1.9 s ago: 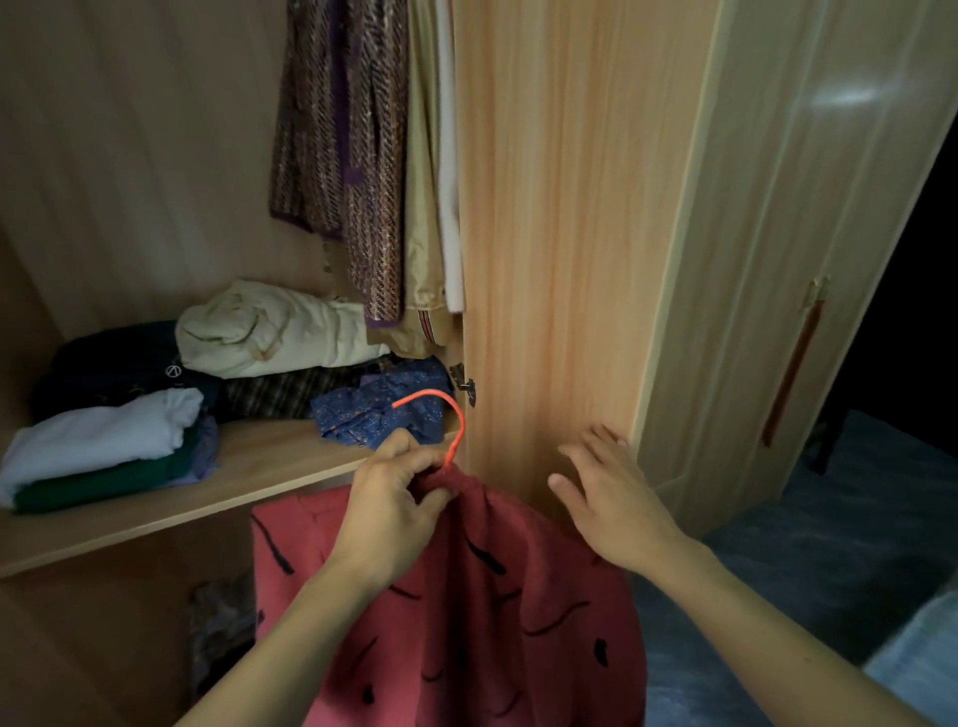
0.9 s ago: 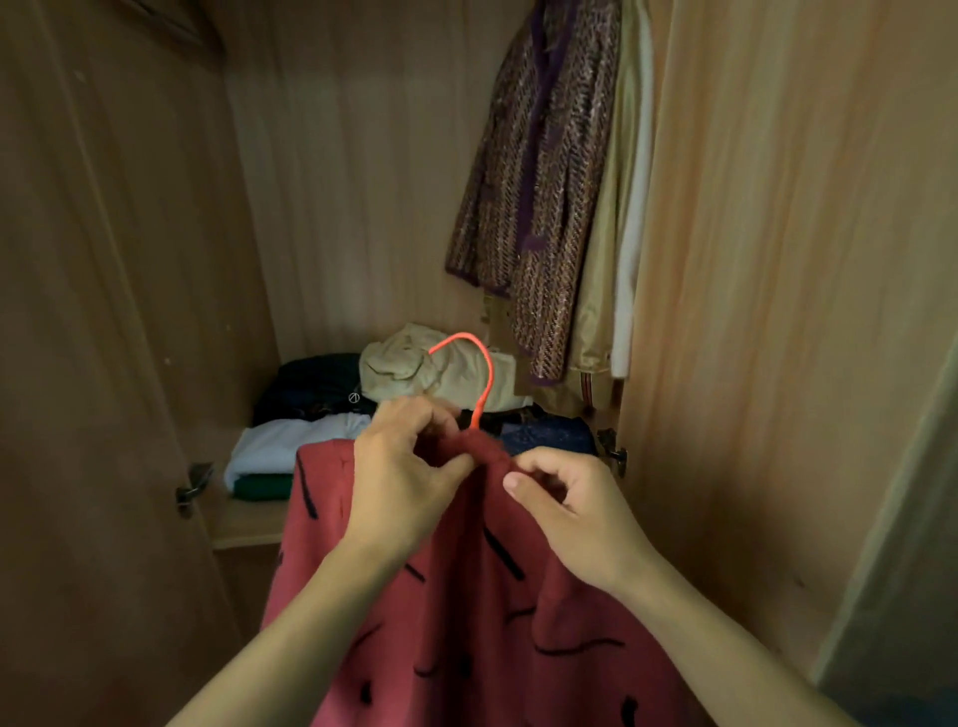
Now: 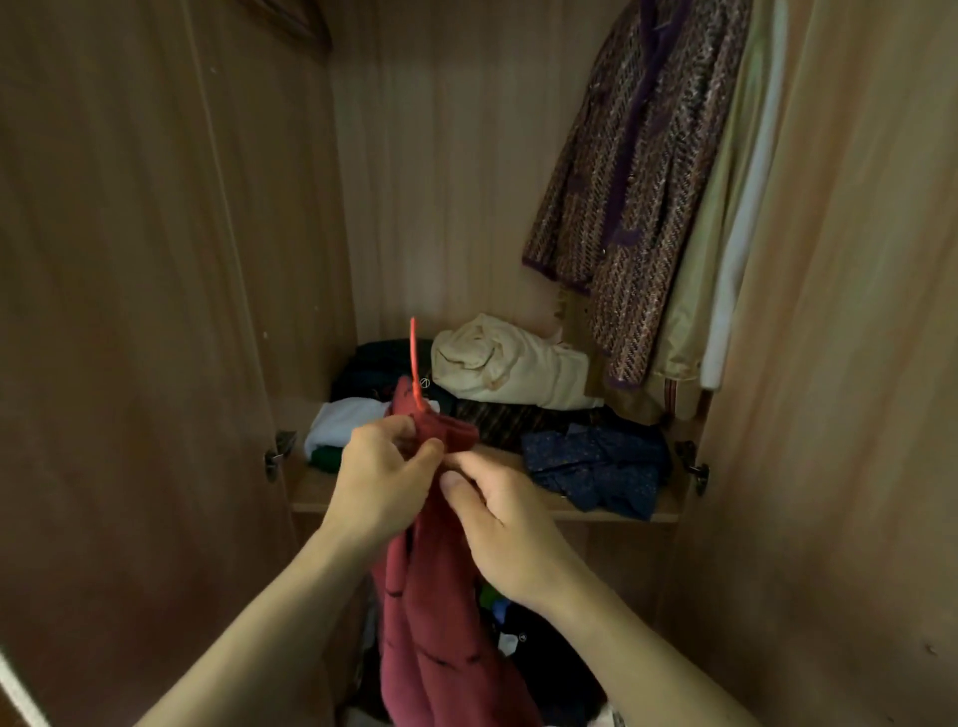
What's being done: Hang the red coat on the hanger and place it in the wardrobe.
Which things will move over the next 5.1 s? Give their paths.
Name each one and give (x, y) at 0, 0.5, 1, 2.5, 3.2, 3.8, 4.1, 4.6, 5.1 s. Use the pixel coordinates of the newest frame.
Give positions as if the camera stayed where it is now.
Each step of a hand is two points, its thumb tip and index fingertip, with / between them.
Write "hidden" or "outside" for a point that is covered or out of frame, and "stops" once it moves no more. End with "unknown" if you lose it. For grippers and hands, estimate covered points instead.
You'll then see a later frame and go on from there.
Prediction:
red black-patterned coat on orange hanger: (434, 600) (385, 550) (415, 562) (404, 342) (431, 198) (375, 114) (366, 92) (343, 58) (325, 74)
left hand: (433, 442)/(444, 450) (367, 412)/(389, 421) (380, 385)/(402, 376) (323, 231)/(313, 234) (324, 111)/(319, 100) (269, 11)/outside outside outside outside
right hand: (443, 469)/(418, 474) (467, 416)/(463, 375) (462, 391)/(474, 411) (462, 234)/(467, 231) (452, 134)/(453, 126) (379, 32)/(382, 27) (363, 11)/(367, 8) outside outside

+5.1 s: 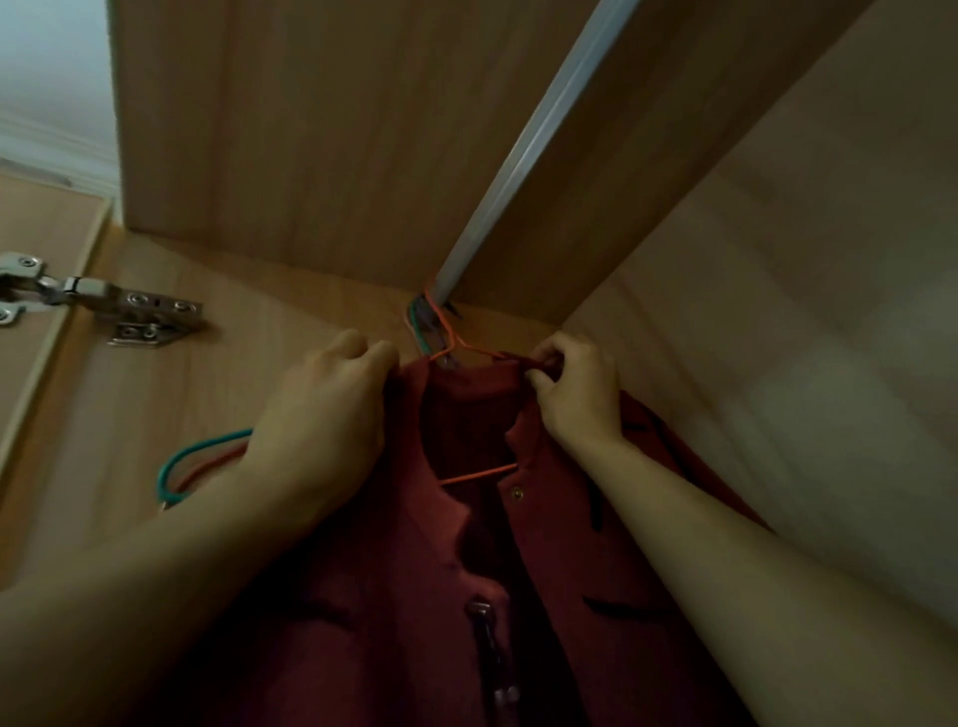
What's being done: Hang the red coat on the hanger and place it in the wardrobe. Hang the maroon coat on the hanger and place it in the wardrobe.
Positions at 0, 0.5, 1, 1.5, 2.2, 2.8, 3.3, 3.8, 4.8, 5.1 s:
red black-patterned coat on orange hanger: (479, 600) (525, 650) outside outside outside outside outside outside hidden hidden
left hand: (372, 390)/(383, 383) (410, 512)/(383, 427) outside/(388, 591) outside unknown
right hand: (531, 370)/(531, 360) (550, 459)/(572, 406) (602, 654)/(620, 561) outside/(659, 671) outside unknown

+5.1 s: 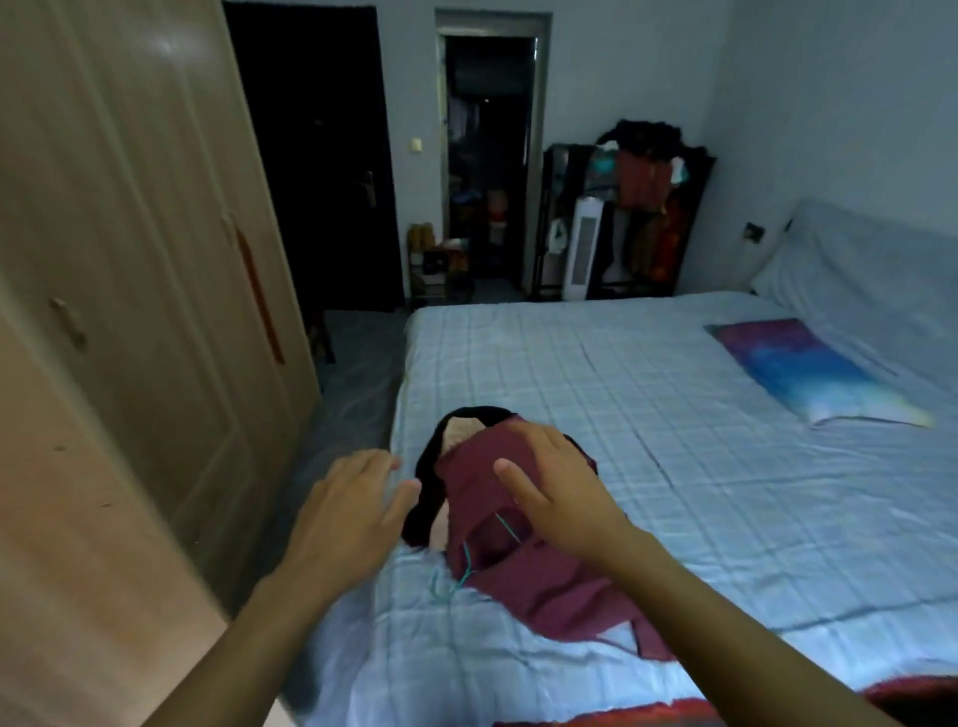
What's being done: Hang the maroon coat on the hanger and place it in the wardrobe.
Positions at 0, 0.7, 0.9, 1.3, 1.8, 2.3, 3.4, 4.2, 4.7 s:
maroon coat on teal hanger: (531, 555) (531, 555) (531, 555) (531, 555) (531, 555) (525, 502) (529, 508) (571, 486) (672, 507)
left hand: (414, 480)/(399, 472) (531, 468)/(514, 471) (502, 458)/(491, 462) (467, 478)/(454, 490) (475, 531)/(465, 540) (490, 566)/(486, 575) (473, 515)/(455, 505) (539, 420)/(538, 396) (621, 423)/(628, 394)
right hand: (501, 460)/(510, 427) (598, 454)/(600, 430) (561, 447)/(561, 424) (510, 449)/(503, 430) (483, 470)/(474, 473) (467, 501)/(451, 502) (491, 468)/(482, 458) (618, 421)/(618, 412) (724, 439)/(729, 434)

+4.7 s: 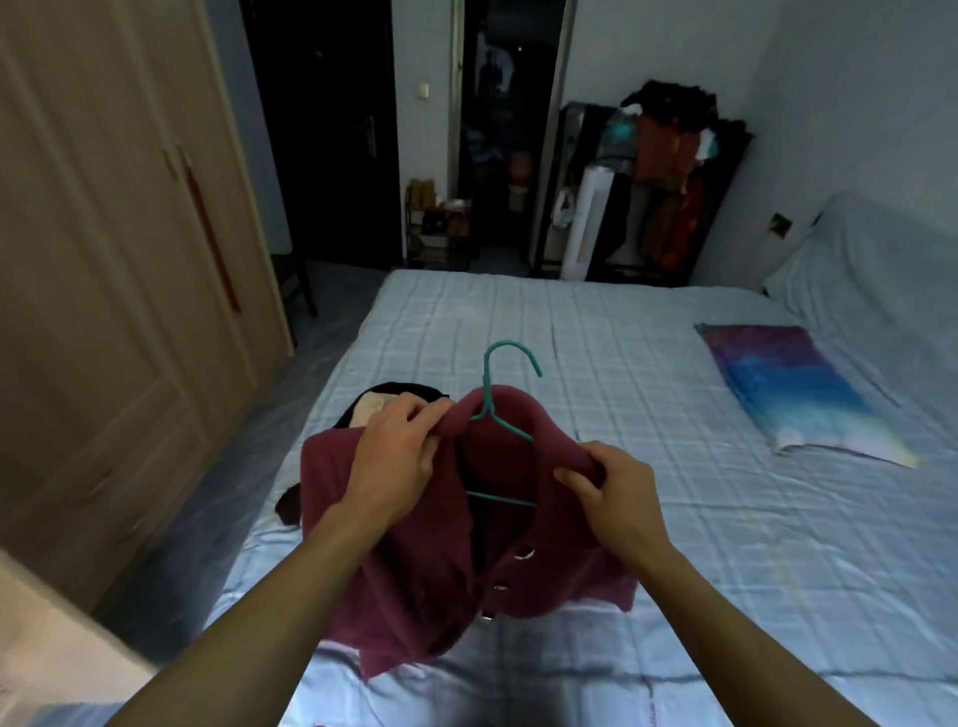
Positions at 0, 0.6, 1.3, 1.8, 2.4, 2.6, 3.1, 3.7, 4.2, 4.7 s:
maroon coat on teal hanger: (464, 547) (591, 562) (387, 613) (332, 625) (346, 641) (331, 655) (359, 665) (365, 683) (275, 624) outside
left hand: (434, 435)/(450, 400) (460, 313)/(486, 241) (270, 389)/(255, 295) (178, 458)/(199, 407) (227, 488)/(245, 450) (211, 503)/(223, 458) (248, 474)/(251, 428) (373, 516)/(297, 446) outside outside
right hand: (558, 471)/(566, 466) (698, 347)/(709, 314) (443, 346)/(454, 298) (374, 372)/(381, 328) (407, 398)/(399, 340) (399, 390)/(402, 318) (247, 572)/(284, 539) (314, 474)/(285, 466) (230, 468)/(218, 479) outside

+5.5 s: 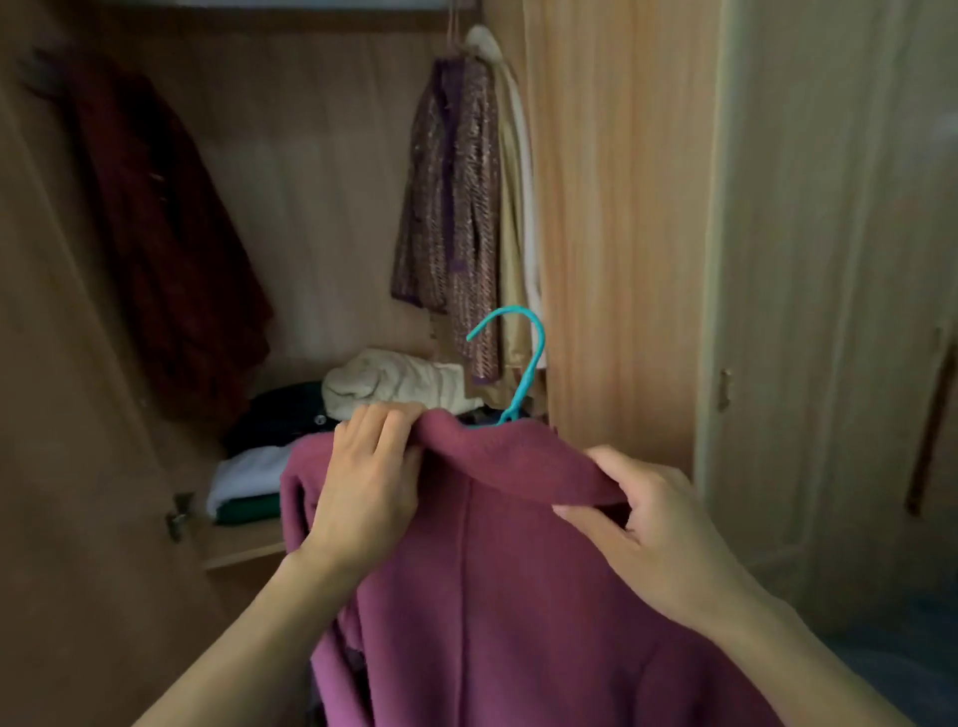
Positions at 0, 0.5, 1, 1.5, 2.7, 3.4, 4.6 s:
maroon coat on teal hanger: (501, 607) (340, 453) (300, 350) (339, 269) (374, 139) (427, 122) (474, 173)
left hand: (412, 446)/(422, 416) (289, 396)/(300, 373) (265, 309)/(266, 287) (281, 219)/(281, 198) (328, 63)/(328, 45) (390, 62)/(390, 48) (454, 123)/(431, 100)
right hand: (552, 500)/(558, 488) (382, 392)/(398, 399) (334, 294)/(354, 297) (364, 200)/(371, 183) (384, 48)/(382, 36) (420, 35)/(417, 29) (455, 115)/(459, 68)

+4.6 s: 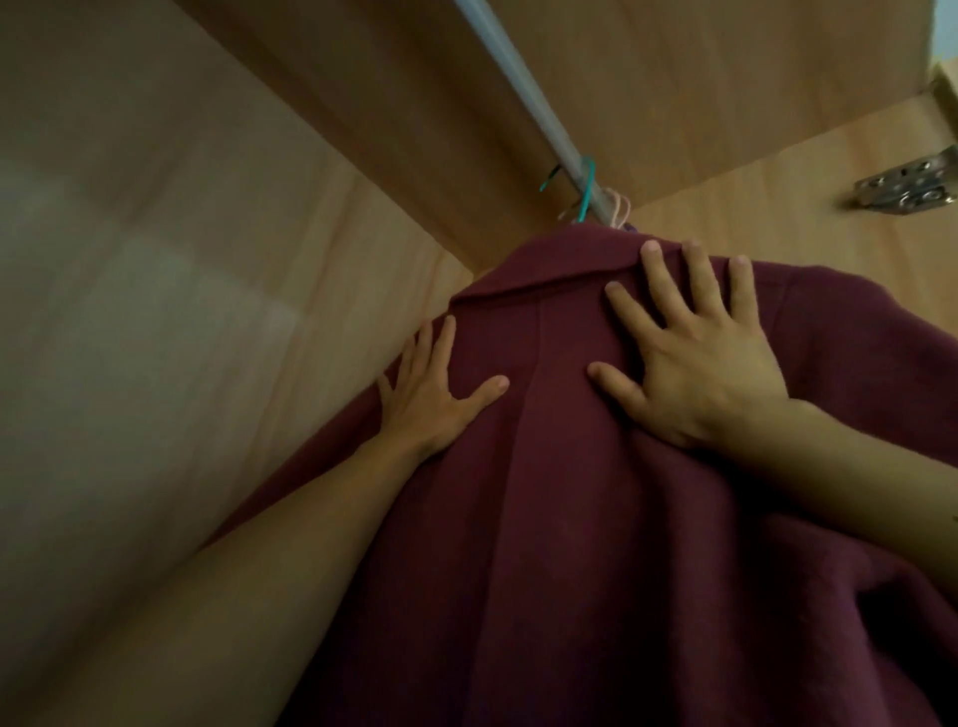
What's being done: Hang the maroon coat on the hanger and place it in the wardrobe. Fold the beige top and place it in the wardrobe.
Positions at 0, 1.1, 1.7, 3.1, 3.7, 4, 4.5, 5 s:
maroon coat on teal hanger: (554, 517) outside outside outside outside outside outside hidden
left hand: (504, 380)/(447, 317) outside/(448, 612) outside/(349, 675) unknown
right hand: (593, 363)/(618, 286) outside/(664, 690) outside unknown

